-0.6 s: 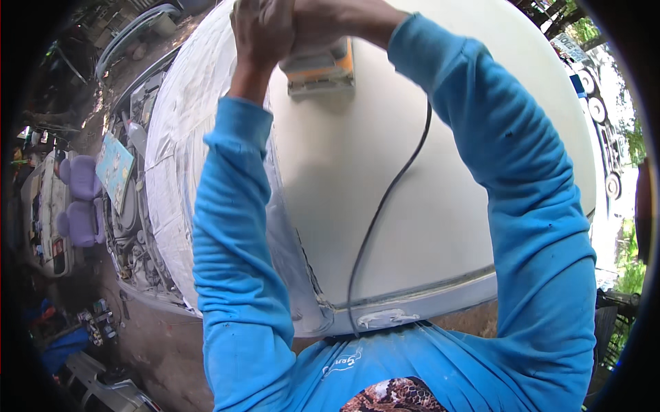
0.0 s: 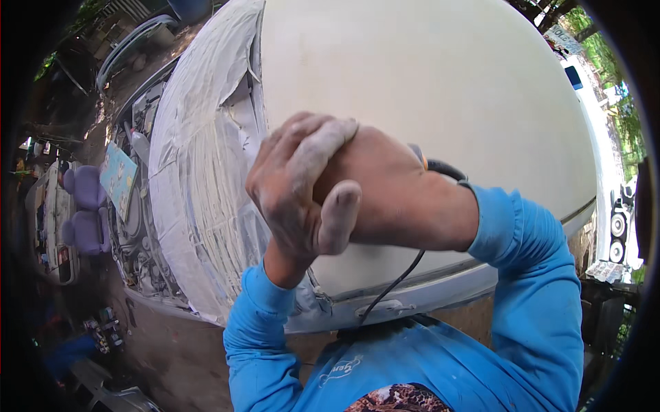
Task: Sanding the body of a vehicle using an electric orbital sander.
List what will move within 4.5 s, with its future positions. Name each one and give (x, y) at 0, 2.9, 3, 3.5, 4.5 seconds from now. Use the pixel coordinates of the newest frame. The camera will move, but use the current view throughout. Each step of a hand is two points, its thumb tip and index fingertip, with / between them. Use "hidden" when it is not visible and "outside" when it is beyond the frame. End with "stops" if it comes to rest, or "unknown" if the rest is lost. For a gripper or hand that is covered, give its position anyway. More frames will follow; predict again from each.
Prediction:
orange and grey orbital sander: (410, 163) (395, 45) (399, 53) (390, 139) (310, 17)
black sander power cord: (397, 281) (442, 196) (444, 194) (413, 236) (411, 159)
left hand: (362, 182)/(342, 122) outside outside (402, 47)/(383, 35) outside
right hand: (313, 211)/(309, 197) (376, 17)/(378, 3) (376, 27)/(376, 8) (367, 109)/(345, 70) (283, 3)/outside

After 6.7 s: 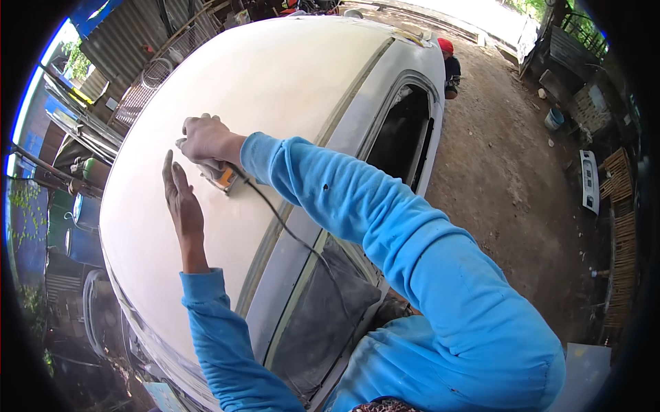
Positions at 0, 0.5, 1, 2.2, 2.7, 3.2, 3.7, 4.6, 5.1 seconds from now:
orange and grey orbital sander: (217, 172) (170, 272) (179, 190) (155, 257) (228, 157) (164, 263) (165, 319) (222, 186) (177, 272)
black sander power cord: (299, 240) (231, 348) (249, 351) (231, 360) (267, 298) (255, 344) (251, 363) (281, 313) (267, 349)
left hand: (172, 164)/(170, 153) (157, 270)/(135, 258) (171, 176)/(151, 161) (146, 246)/(122, 240) (228, 141)/(200, 121) (158, 253)/(130, 245) (155, 313)/(131, 313) (216, 164)/(187, 155) (170, 262)/(139, 256)
right hand: (182, 151)/(187, 139) (245, 163)/(241, 156) (313, 133)/(331, 139) (321, 134)/(336, 137) (320, 133)/(334, 135) (322, 128)/(335, 132) stops

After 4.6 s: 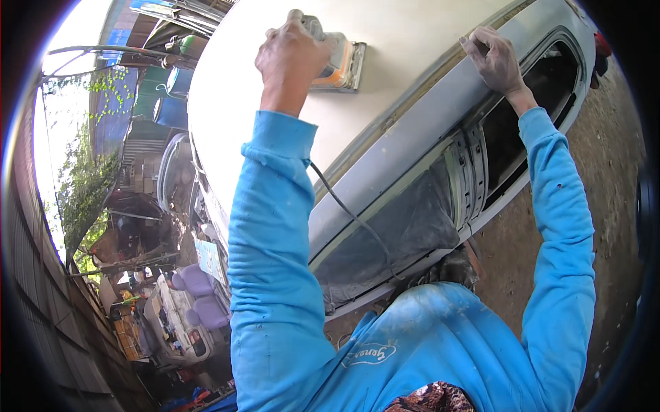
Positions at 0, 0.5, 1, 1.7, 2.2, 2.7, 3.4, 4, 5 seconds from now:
orange and grey orbital sander: (332, 60) (256, 141) (232, 199) (300, 106) (325, 87) (246, 171) (259, 156) (360, 76) (235, 205)
black sander power cord: (354, 217) (322, 249) (315, 258) (325, 247) (346, 226) (312, 259) (312, 262) (360, 227) (315, 256)
left hand: (329, 34)/(295, 20) (250, 129)/(217, 119) (223, 188)/(195, 187) (295, 90)/(254, 70) (325, 69)/(285, 42) (237, 162)/(206, 154) (252, 146)/(218, 135) (363, 48)/(335, 34) (225, 195)/(197, 192)

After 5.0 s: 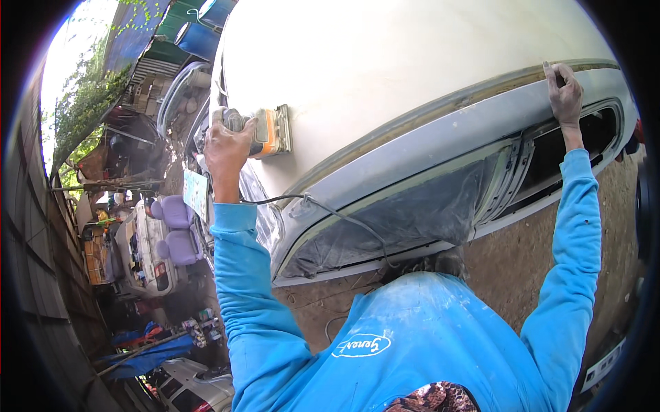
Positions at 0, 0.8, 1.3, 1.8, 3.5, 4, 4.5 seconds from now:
orange and grey orbital sander: (260, 132) (439, 55) (327, 100) (257, 141) (270, 157) (324, 95) (279, 50)
black sander power cord: (332, 211) (398, 200) (345, 228) (312, 245) (306, 245) (290, 211) (278, 184)
left hand: (253, 118)/(220, 108) (455, 31)/(425, 5) unknown

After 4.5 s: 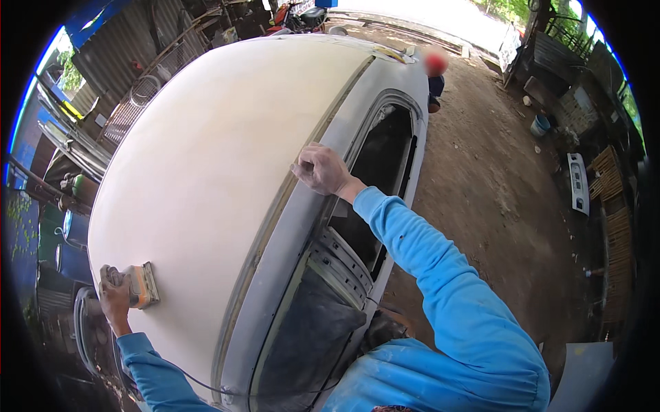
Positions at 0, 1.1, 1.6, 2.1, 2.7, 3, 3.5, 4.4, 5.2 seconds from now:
orange and grey orbital sander: (136, 285) (168, 285) outside outside hidden hidden hidden hidden hidden
black sander power cord: (206, 386) hidden outside outside outside outside outside outside hidden
left hand: (122, 278)/(105, 266) (156, 280)/(142, 270) outside unknown
right hand: (292, 168)/(307, 170) (306, 108)/(308, 101) (297, 108)/(304, 109) (294, 104)/(301, 102) outside/(357, 407) (340, 406)/(343, 411) outside outside outside

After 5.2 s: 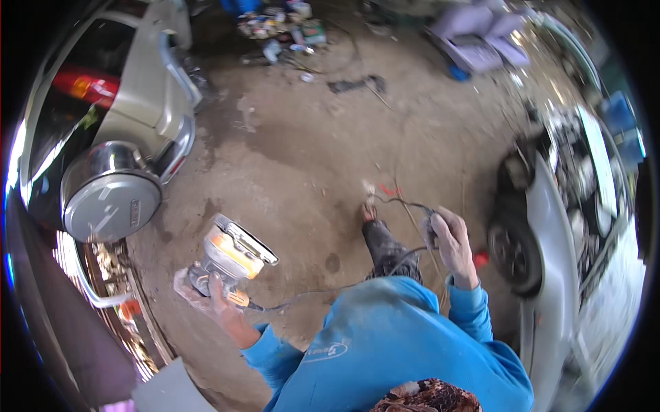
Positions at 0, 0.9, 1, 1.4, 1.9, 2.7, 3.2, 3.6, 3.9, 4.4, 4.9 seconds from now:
orange and grey orbital sander: (229, 260) (181, 104) (179, 90) (178, 52) (176, 32) (170, 15) (177, 11) (179, 11) (181, 12) (177, 13) (183, 19)
black sander power cord: (356, 284) (224, 77) (217, 66) (206, 34) (196, 17) (184, 17) hidden hidden hidden hidden hidden
left hand: (211, 278)/(186, 269) (176, 112)/(163, 112) (174, 97)/(163, 99) (174, 57)/(162, 58) (176, 34)/(167, 37) (172, 17)/(162, 19) (181, 10)/(173, 12) (182, 9)/(175, 14) (183, 10)/(177, 16) (181, 10)/(179, 12) (186, 17)/(187, 19)
right hand: (433, 215)/(424, 231) (265, 26)/(269, 36) (254, 21)/(256, 30) (220, 9)/(221, 15) (197, 10)/(197, 15) (191, 24)/(194, 28) (194, 23)/(197, 26) (192, 24)/(195, 27) (191, 27)/(194, 30) (183, 21)/(187, 23) (187, 19)/(192, 20)

